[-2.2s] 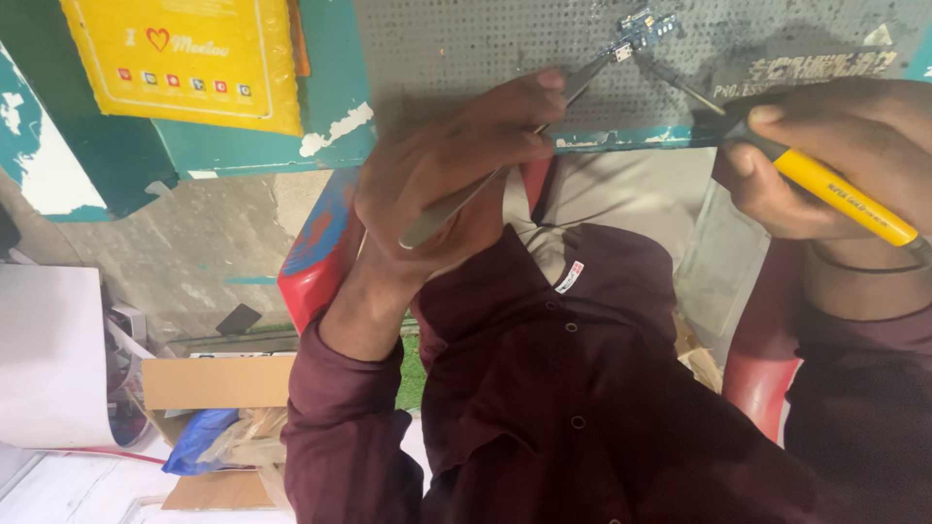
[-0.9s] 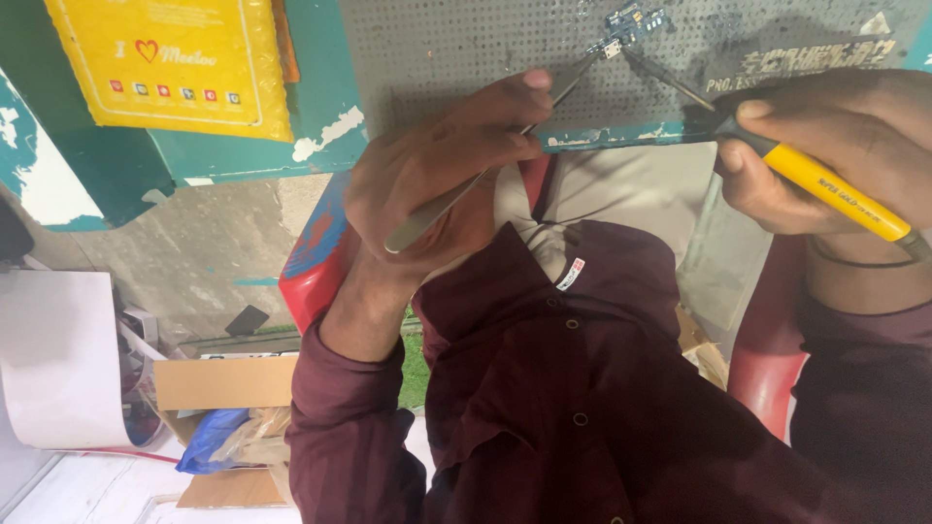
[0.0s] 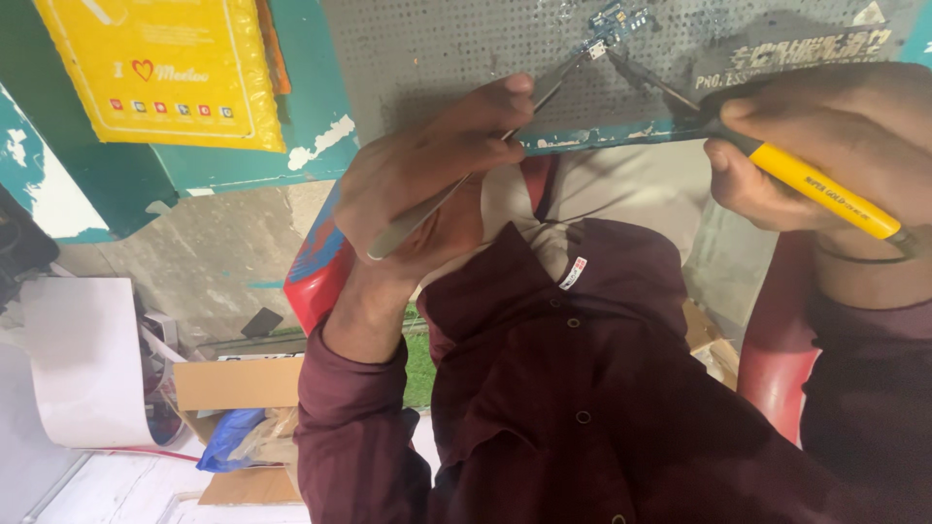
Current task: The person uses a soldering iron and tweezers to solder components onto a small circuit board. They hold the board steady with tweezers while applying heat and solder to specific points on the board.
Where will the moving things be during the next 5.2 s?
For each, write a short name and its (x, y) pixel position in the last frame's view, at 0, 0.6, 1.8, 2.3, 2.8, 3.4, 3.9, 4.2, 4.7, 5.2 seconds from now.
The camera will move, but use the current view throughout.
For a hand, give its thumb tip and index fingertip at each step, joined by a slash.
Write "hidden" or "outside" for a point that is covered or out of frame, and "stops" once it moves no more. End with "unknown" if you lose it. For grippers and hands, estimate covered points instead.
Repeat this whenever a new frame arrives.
left hand: (510, 138)/(499, 141) (526, 138)/(516, 143) (504, 131)/(492, 129) (504, 132)/(492, 131) (502, 131)/(490, 130) (502, 127)/(490, 131) (504, 127)/(492, 128) (500, 121)/(488, 127) (489, 119)/(490, 130) (485, 117)/(490, 127)
right hand: (717, 157)/(742, 113) (729, 147)/(750, 115) (715, 148)/(738, 107) (730, 144)/(748, 116) (708, 140)/(734, 101) (716, 140)/(738, 107) (718, 136)/(741, 106) (729, 141)/(758, 113) (717, 136)/(749, 106) (716, 134)/(747, 107)

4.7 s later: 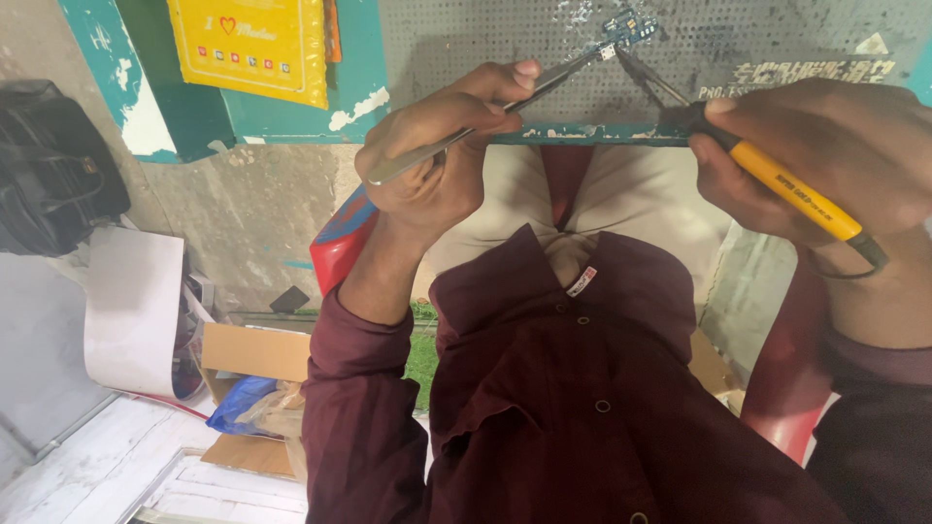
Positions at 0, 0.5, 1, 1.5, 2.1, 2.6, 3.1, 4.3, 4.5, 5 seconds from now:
yellow-handled soldering iron: (747, 156) (743, 153) (746, 153) (746, 153) (743, 150) (746, 152) (745, 154) (731, 162) (736, 170) (717, 174)
metal tweezers: (485, 121) (482, 120) (482, 121) (483, 122) (484, 119) (483, 120) (484, 119) (479, 120) (479, 118) (464, 122)
left hand: (488, 99)/(482, 102) (485, 97)/(482, 100) (493, 97)/(484, 100) (500, 102)/(488, 102) (501, 102)/(486, 102) (498, 100)/(486, 100) (500, 102)/(485, 101) (497, 103)/(483, 103) (495, 102)/(486, 103) (472, 114)/(471, 111)
right hand: (702, 143)/(727, 114) (700, 141)/(725, 114) (711, 143)/(727, 116) (704, 137)/(723, 106) (705, 135)/(726, 109) (706, 135)/(722, 104) (702, 138)/(722, 105) (695, 144)/(711, 118) (695, 152)/(714, 124) (680, 157)/(695, 134)

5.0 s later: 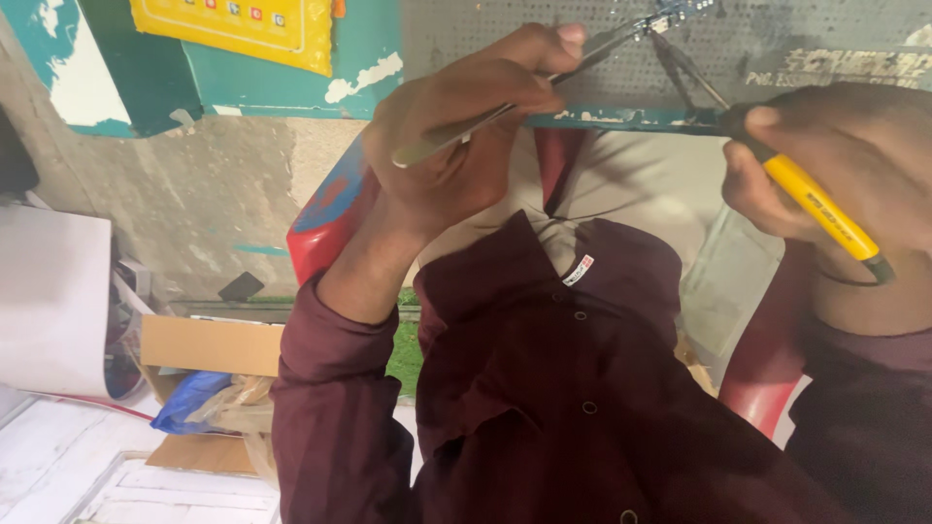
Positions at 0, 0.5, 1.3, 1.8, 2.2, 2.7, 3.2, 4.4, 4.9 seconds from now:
yellow-handled soldering iron: (778, 167) (791, 178) (785, 172) (784, 172) (751, 181) (700, 199) (690, 187) (679, 179) (673, 180)
metal tweezers: (521, 98) (495, 94) (511, 89) (509, 98) (511, 94) (508, 89) (512, 104) (518, 108) (522, 103)
left hand: (525, 88)/(538, 85) (507, 84)/(509, 74) (536, 86)/(523, 73) (529, 86)/(521, 76) (523, 85)/(523, 76) (530, 77)/(519, 57) (526, 82)/(521, 59) (539, 97)/(525, 62) (541, 107)/(528, 64)
right hand: (732, 147)/(762, 124) (745, 160)/(776, 128) (735, 166)/(758, 149) (737, 159)/(764, 134) (719, 163)/(748, 137) (660, 157)/(695, 148) (670, 164)/(679, 147) (659, 151)/(670, 139) (664, 143)/(660, 136)

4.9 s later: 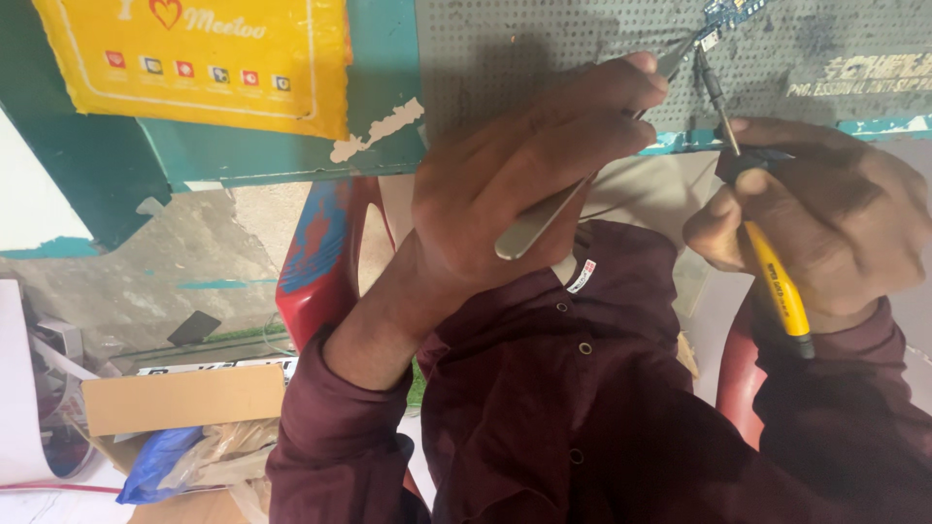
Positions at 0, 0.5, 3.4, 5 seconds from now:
yellow-handled soldering iron: (751, 215) (747, 218) (801, 208) (788, 204)
right hand: (730, 170)/(742, 171) (727, 171)/(735, 173) (771, 172)/(799, 177) (754, 179)/(787, 172)

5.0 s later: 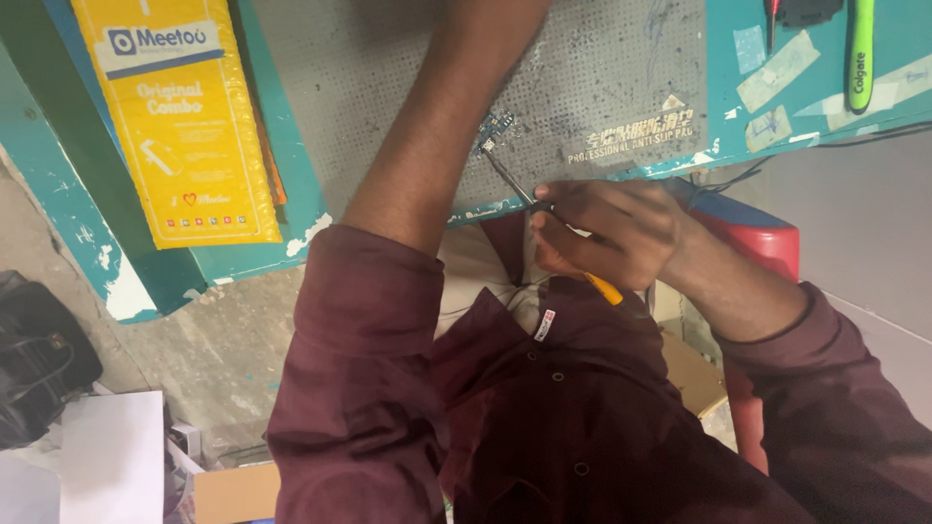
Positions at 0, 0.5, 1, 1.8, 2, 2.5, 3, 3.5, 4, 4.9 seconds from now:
metal tweezers: hidden hidden hidden (400, 236) (425, 233) (426, 240) (424, 246) (438, 250) (448, 250) (447, 250)
right hand: (537, 224)/(543, 217) (539, 218)/(545, 216) (543, 215)/(544, 222) (533, 200)/(541, 216) (532, 208)/(540, 215) (533, 215)/(545, 209) (539, 215)/(560, 210) (537, 210)/(550, 208) stops

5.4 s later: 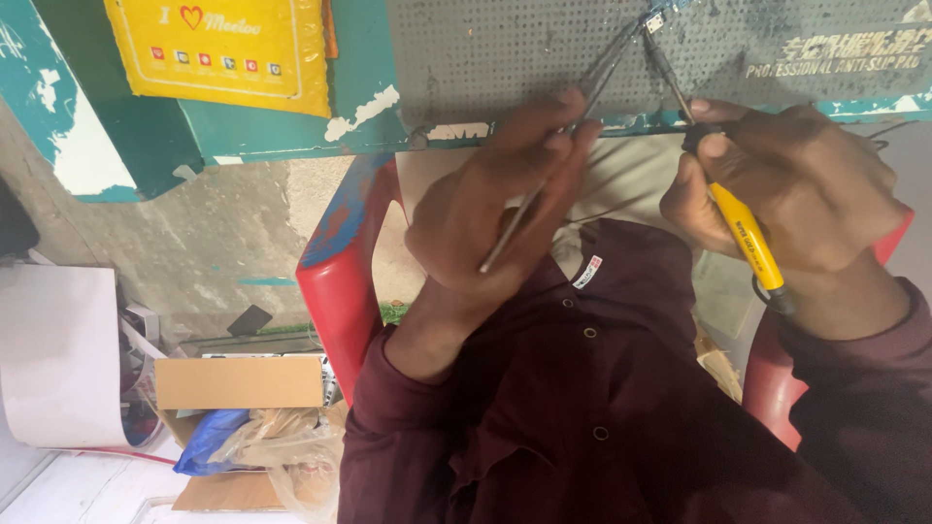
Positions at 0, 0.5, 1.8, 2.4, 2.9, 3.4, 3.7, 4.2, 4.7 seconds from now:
metal tweezers: (561, 146) (549, 136) (551, 134) (547, 134) (545, 135) (543, 137) (540, 137) (542, 137) (542, 149)
left hand: (590, 141)/(553, 139) (576, 130)/(540, 120) (580, 130)/(544, 122) (577, 131)/(539, 122) (577, 132)/(539, 122) (575, 132)/(537, 123) (574, 131)/(534, 125) (576, 134)/(535, 126) (574, 139)/(532, 128)
right hand: (689, 135)/(720, 149) (689, 147)/(715, 142) (708, 147)/(731, 138) (704, 146)/(731, 138) (695, 147)/(713, 134) (690, 144)/(713, 144) (691, 147)/(730, 157) (707, 139)/(724, 142) (711, 136)/(730, 146)

